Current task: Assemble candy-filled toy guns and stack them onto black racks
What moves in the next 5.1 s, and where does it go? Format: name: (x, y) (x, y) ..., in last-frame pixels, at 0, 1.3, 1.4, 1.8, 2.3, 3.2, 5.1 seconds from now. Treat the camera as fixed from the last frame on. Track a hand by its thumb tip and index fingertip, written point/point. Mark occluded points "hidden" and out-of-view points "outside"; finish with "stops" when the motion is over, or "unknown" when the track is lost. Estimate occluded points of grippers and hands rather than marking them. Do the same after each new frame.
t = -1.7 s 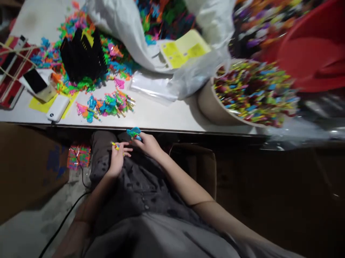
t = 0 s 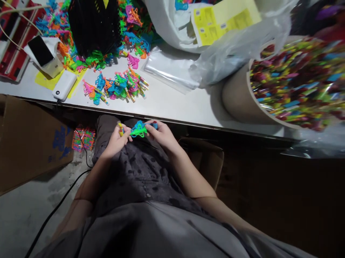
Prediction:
blue and green toy gun bunch: (139, 130) (129, 132) (129, 132) (128, 134) (139, 77) (147, 79) (147, 79)
bunch of yellow candy sticks: (121, 130) (121, 137) (122, 137) (121, 135) (108, 120) (162, 42) hidden
left hand: (130, 130)/(124, 130) (131, 133)/(131, 134) (131, 133)/(131, 134) (130, 131)/(130, 131) (115, 117)/(119, 113) (127, 115)/(128, 111) (116, 118)/(118, 117)
right hand: (146, 124)/(144, 126) (140, 133)/(137, 128) (140, 134)/(136, 131) (136, 137)/(137, 137) (144, 80)/(141, 85) (142, 52)/(150, 53) unknown

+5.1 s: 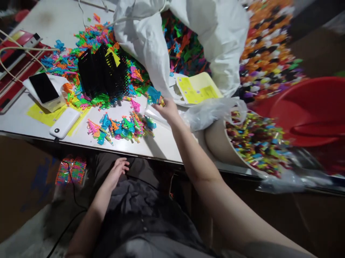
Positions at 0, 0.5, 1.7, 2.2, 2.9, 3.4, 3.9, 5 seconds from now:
bunch of yellow candy sticks: hidden (160, 194) (174, 186) (170, 185) (169, 187) hidden hidden hidden
orange, green and blue toy gun bunch: hidden (140, 177) (147, 185) (150, 190) (152, 188) (155, 176) (144, 181) (147, 180)
left hand: (126, 162)/(126, 159) (149, 177)/(145, 167) (153, 192)/(152, 183) (158, 197)/(157, 191) (163, 197)/(159, 190) (165, 182)/(162, 172) (146, 178)/(145, 168) (150, 191)/(145, 179)

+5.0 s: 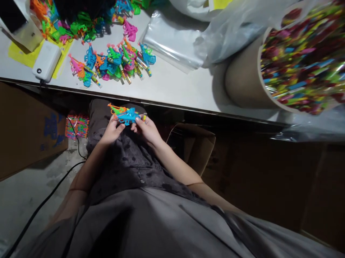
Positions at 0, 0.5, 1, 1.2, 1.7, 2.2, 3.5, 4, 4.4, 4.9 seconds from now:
orange, green and blue toy gun bunch: (124, 115) (123, 121) (127, 121) (127, 121) (127, 120) (124, 113) (92, 52) (92, 52) (93, 55) (93, 55)
pink toy gun: (130, 30) (130, 30) (130, 30) (130, 30) (130, 30) (130, 30) (126, 24) (136, 41) (146, 58) (163, 85)
yellow candy stick: hidden hidden hidden hidden hidden hidden (114, 17) (130, 23) (149, 31) (185, 46)
left hand: (123, 122)/(126, 117) (127, 122)/(125, 121) (133, 123)/(127, 120) (133, 123)/(128, 122) (134, 120)/(130, 120) (131, 113)/(118, 101) (94, 58)/(93, 51) (91, 57)/(87, 48) (89, 58)/(85, 49) (138, 112)/(132, 91)
right hand: (135, 118)/(135, 122) (152, 109)/(150, 117) (140, 120)/(143, 119) (140, 120)/(140, 119) (139, 122)/(140, 123) (134, 123)/(130, 111) (132, 26)/(133, 22) (113, 21)/(118, 22) (119, 13)/(122, 13) (173, 44)/(170, 61)

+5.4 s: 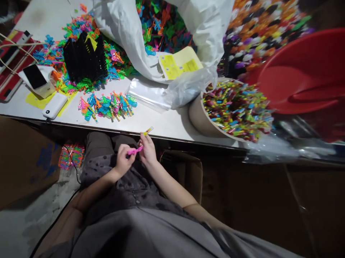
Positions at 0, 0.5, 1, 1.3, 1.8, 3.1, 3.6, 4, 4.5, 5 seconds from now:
pink toy gun: (134, 150) (122, 147) (125, 154) (119, 156) (123, 155) (113, 97) stops
yellow candy stick: (147, 132) (136, 147) (134, 153) (132, 156) (136, 155) (126, 94) hidden hidden hidden hidden
red candy stick: hidden hidden hidden hidden hidden hidden hidden hidden (124, 77) (111, 144)
left hand: (134, 151)/(134, 149) (125, 148)/(122, 147) (112, 149)/(123, 147) (123, 153)/(119, 150) (129, 154)/(125, 151) (100, 140)/(104, 137) (101, 136)/(105, 134) (102, 136)/(108, 135) (101, 132)/(109, 133) (104, 134)/(106, 134)
right hand: (142, 134)/(142, 134) (137, 147)/(135, 139) (129, 150)/(130, 149) (128, 153)/(129, 151) (131, 155)/(133, 152) (128, 92)/(127, 92) (213, 97)/(212, 100) unknown

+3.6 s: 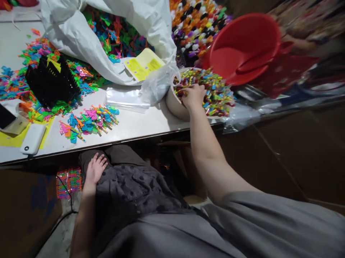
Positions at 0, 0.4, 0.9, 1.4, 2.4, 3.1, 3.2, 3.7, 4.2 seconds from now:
blue toy gun: hidden hidden hidden (98, 151) (116, 179) (109, 175) (107, 161) (93, 122) (93, 122)
red candy stick: hidden hidden (100, 93) (107, 165) (123, 169) (120, 170) (117, 157) hidden hidden
left hand: (94, 157)/(98, 153) (96, 156)/(101, 153) (93, 153)/(102, 151) (97, 157)/(99, 155) (113, 170)/(106, 169) (109, 166)/(101, 160) (101, 162)/(98, 156) (93, 160)/(100, 155) (89, 157)/(100, 153)

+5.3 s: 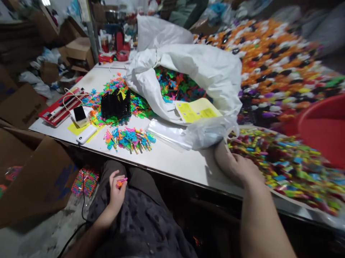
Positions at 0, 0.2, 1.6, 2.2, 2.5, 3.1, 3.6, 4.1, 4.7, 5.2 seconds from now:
pink and orange toy gun pair: (121, 183) (121, 184) (129, 171) (130, 171) (130, 171) (131, 170) (165, 149) (164, 149) (164, 149) (162, 138)
dark red candy stick: hidden hidden (144, 171) (144, 170) (143, 171) (141, 172) (172, 154) (171, 153) (172, 154) hidden
black perforated plastic rack: hidden hidden hidden hidden hidden hidden (106, 106) (105, 101) (100, 90) (166, 163)
left hand: (126, 180)/(125, 179) (126, 181)/(125, 181) (136, 172)/(129, 165) (137, 172)/(131, 165) (137, 172)/(131, 165) (137, 171)/(132, 165) (122, 131)/(124, 127) (112, 109)/(101, 108) (108, 106)/(101, 102) (153, 193)/(158, 179)
right hand: (225, 154)/(230, 158) (226, 150)/(232, 155) (146, 172)/(143, 169) (145, 174)/(142, 166) (144, 176)/(141, 167) (142, 174)/(138, 168) (172, 155)/(172, 153) (170, 154)/(170, 153) (169, 154)/(170, 153) (167, 142)/(166, 140)

